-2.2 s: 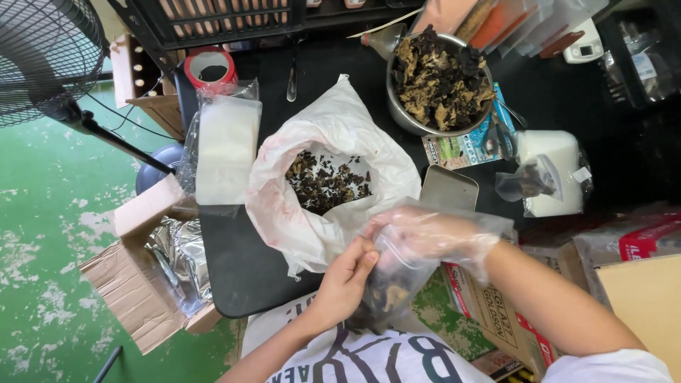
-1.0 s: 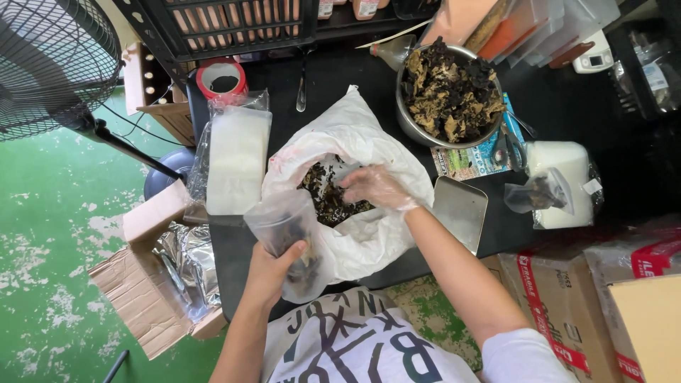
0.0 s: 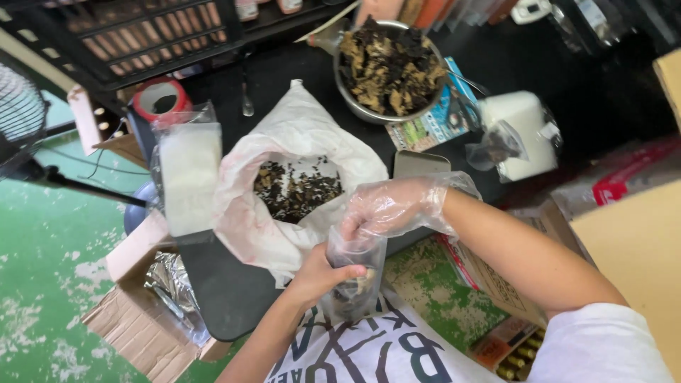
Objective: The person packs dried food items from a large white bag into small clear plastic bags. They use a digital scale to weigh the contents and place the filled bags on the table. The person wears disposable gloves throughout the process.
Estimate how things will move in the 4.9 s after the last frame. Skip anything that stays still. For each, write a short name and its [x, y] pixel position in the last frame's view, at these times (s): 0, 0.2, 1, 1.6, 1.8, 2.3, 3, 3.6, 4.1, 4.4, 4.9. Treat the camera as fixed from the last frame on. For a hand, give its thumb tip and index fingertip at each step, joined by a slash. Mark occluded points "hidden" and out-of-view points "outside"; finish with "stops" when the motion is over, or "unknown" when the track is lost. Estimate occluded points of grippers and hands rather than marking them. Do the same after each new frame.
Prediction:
clear plastic zip pouch: [353, 271] [377, 263] [450, 176] [454, 162] stops
left hand: [367, 273]/[361, 246] [397, 284]/[386, 243] [412, 209]/[386, 170] [392, 203]/[393, 206] [381, 197]/[381, 222] [364, 195]/[366, 220] [367, 203]/[369, 229] [383, 196]/[382, 212] [442, 156]/[440, 143] [386, 163]/[382, 151] [280, 185]/[277, 182]
right hand: [356, 244]/[353, 250] [378, 222]/[376, 227] [445, 173]/[450, 176] [516, 157]/[525, 163] [513, 161]/[521, 165] [483, 155]/[488, 160] [453, 163]/[456, 164] [495, 147]/[489, 147] [453, 153]/[444, 147] [393, 161]/[384, 155] [320, 175]/[321, 168]

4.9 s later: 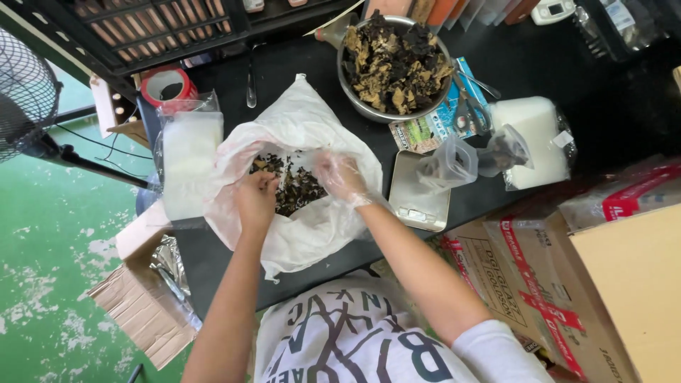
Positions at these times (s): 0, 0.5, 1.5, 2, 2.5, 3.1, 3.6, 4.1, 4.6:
pinch of small dried mushroom bits: hidden hidden hidden hidden hidden [296, 179] [291, 182] [291, 195] [287, 193]
left hand: [275, 178]/[273, 175] [289, 191]/[295, 179] [332, 205]/[332, 189] [309, 212]/[282, 229] [299, 184]/[303, 174] [293, 171]/[298, 165] [283, 172]/[289, 161] [292, 184]/[301, 174] [287, 184]/[295, 173]
right hand: [315, 171]/[318, 163] [324, 191]/[321, 187] [458, 144]/[461, 144] [522, 164]/[515, 156] [334, 187]/[332, 179] [311, 183]/[305, 164] [303, 191]/[309, 164] [294, 191]/[292, 180] [459, 161]/[466, 143]

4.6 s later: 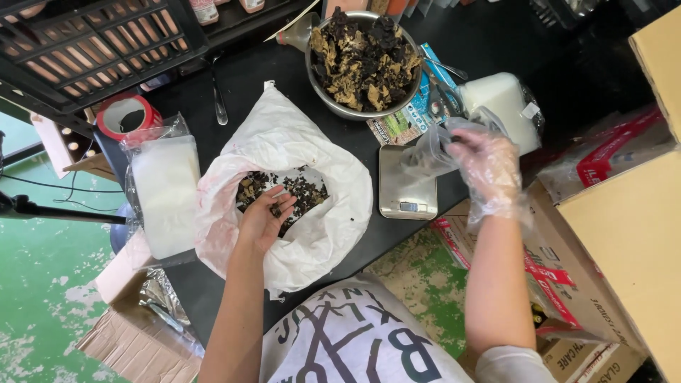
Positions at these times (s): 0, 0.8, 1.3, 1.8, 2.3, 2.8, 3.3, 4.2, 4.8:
clear plastic zip pouch: [431, 154] [431, 154] [431, 154] [431, 154] [434, 161] [379, 262] [365, 278] [358, 280] [361, 292]
left hand: [274, 201]/[280, 187] [279, 211]/[282, 190] [287, 192]/[272, 185] [296, 192]/[299, 210] [322, 202]/[322, 208] [359, 226]/[372, 239] [340, 239]/[358, 241] [381, 288]/[339, 212] [384, 285]/[371, 284]
right hand: [444, 154]/[448, 136] [464, 148]/[459, 132] [468, 140]/[472, 140] [473, 142]/[478, 167] [444, 169]/[440, 170] [398, 215]/[389, 225] [381, 227]/[363, 231] [362, 264]/[370, 272] [361, 262]/[363, 267]

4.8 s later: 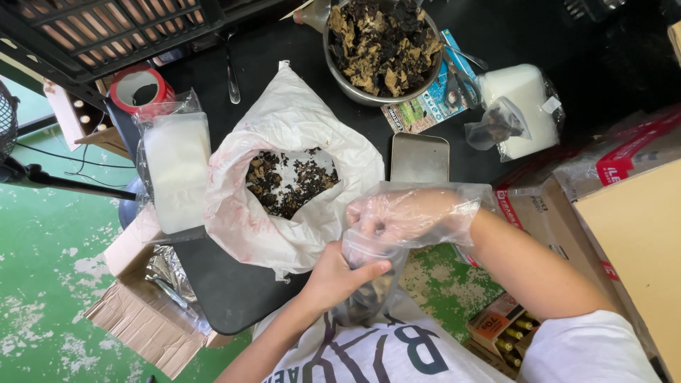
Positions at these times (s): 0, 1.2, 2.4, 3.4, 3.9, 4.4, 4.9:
clear plastic zip pouch: [368, 277] [368, 275] [457, 229] [503, 153] [502, 146] stops
clear plastic zip pouch: hidden hidden hidden hidden hidden [171, 167] [222, 164]
left hand: [391, 273]/[378, 271] [392, 250]/[385, 249] [450, 201]/[445, 211] [449, 185]/[457, 180] [302, 167]/[306, 170] [183, 199]/[179, 187] [240, 211]/[234, 201]
right hand: [369, 247]/[371, 252] [360, 238]/[370, 249] [470, 221]/[468, 222] [500, 168]/[506, 167] [364, 177]/[370, 166] [234, 202]/[239, 182] [223, 206]/[228, 206]

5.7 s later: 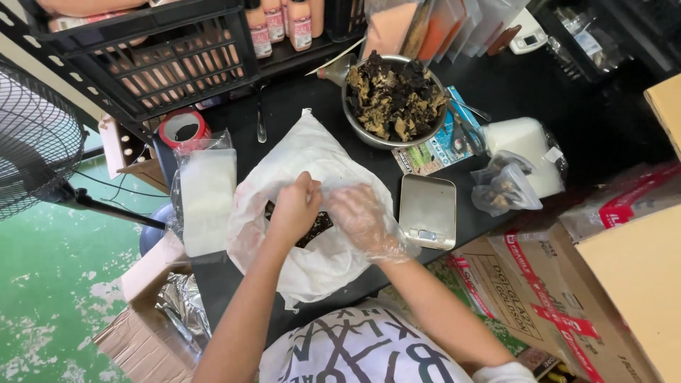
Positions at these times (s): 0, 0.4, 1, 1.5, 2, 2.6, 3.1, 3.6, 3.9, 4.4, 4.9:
clear plastic zip pouch: [325, 181] [343, 200] [335, 189] [339, 192] [342, 202] [354, 215] [338, 212] [347, 206] [347, 205] [351, 186] [352, 191]
large dried mushroom piece: hidden hidden hidden hidden hidden hidden hidden hidden hidden [384, 117] [380, 132]
left hand: [316, 193]/[310, 197] [322, 219]/[321, 191] [298, 188]/[289, 175] [297, 181]/[301, 182] [299, 201]/[304, 198] [320, 219]/[322, 226] [305, 210]/[304, 206] [303, 205]/[308, 211] [372, 254]/[380, 183] [358, 199]/[344, 160] [368, 205]/[344, 168]
right hand: [328, 207]/[328, 204] [345, 214]/[335, 202] [359, 218]/[363, 186] [371, 215]/[374, 182] [371, 217]/[369, 188] [372, 226]/[368, 201] [361, 228]/[359, 203] [379, 224]/[375, 199] [364, 226]/[357, 201] [375, 132]/[379, 113] [397, 137]/[392, 121]

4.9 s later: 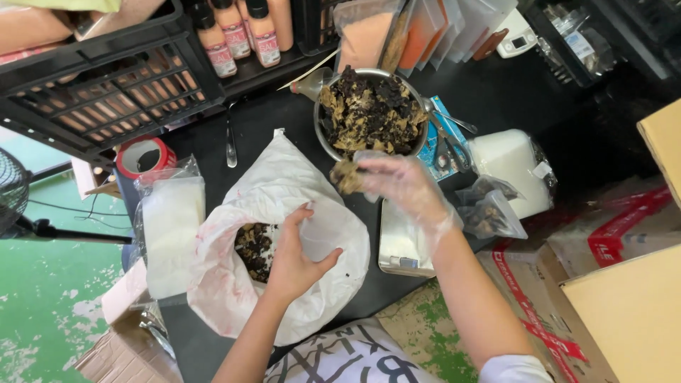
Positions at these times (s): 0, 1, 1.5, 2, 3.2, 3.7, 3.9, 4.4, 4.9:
clear plastic zip pouch: [319, 236] [318, 344] [321, 344] [301, 241] [270, 195] [257, 207] [255, 198] [230, 226] [234, 229]
large dried mushroom piece: [346, 176] [328, 299] [314, 266] [304, 242] [255, 175] [242, 189] [245, 178] [212, 207] [208, 211]
left hand: [338, 251]/[310, 212] [321, 331]/[334, 267] [318, 331]/[344, 262] [206, 295]/[258, 238] [292, 256]/[296, 213] [178, 230]/[175, 200] [208, 217]/[219, 180] [198, 225]/[180, 187] [219, 211]/[222, 182]
right hand: [365, 183]/[360, 161] [328, 336]/[318, 336] [312, 314]/[323, 317] [307, 278]/[314, 271] [351, 227]/[351, 219] [316, 222]/[313, 219] [313, 219]/[310, 217] [286, 287]/[221, 241] [248, 300]/[225, 234]

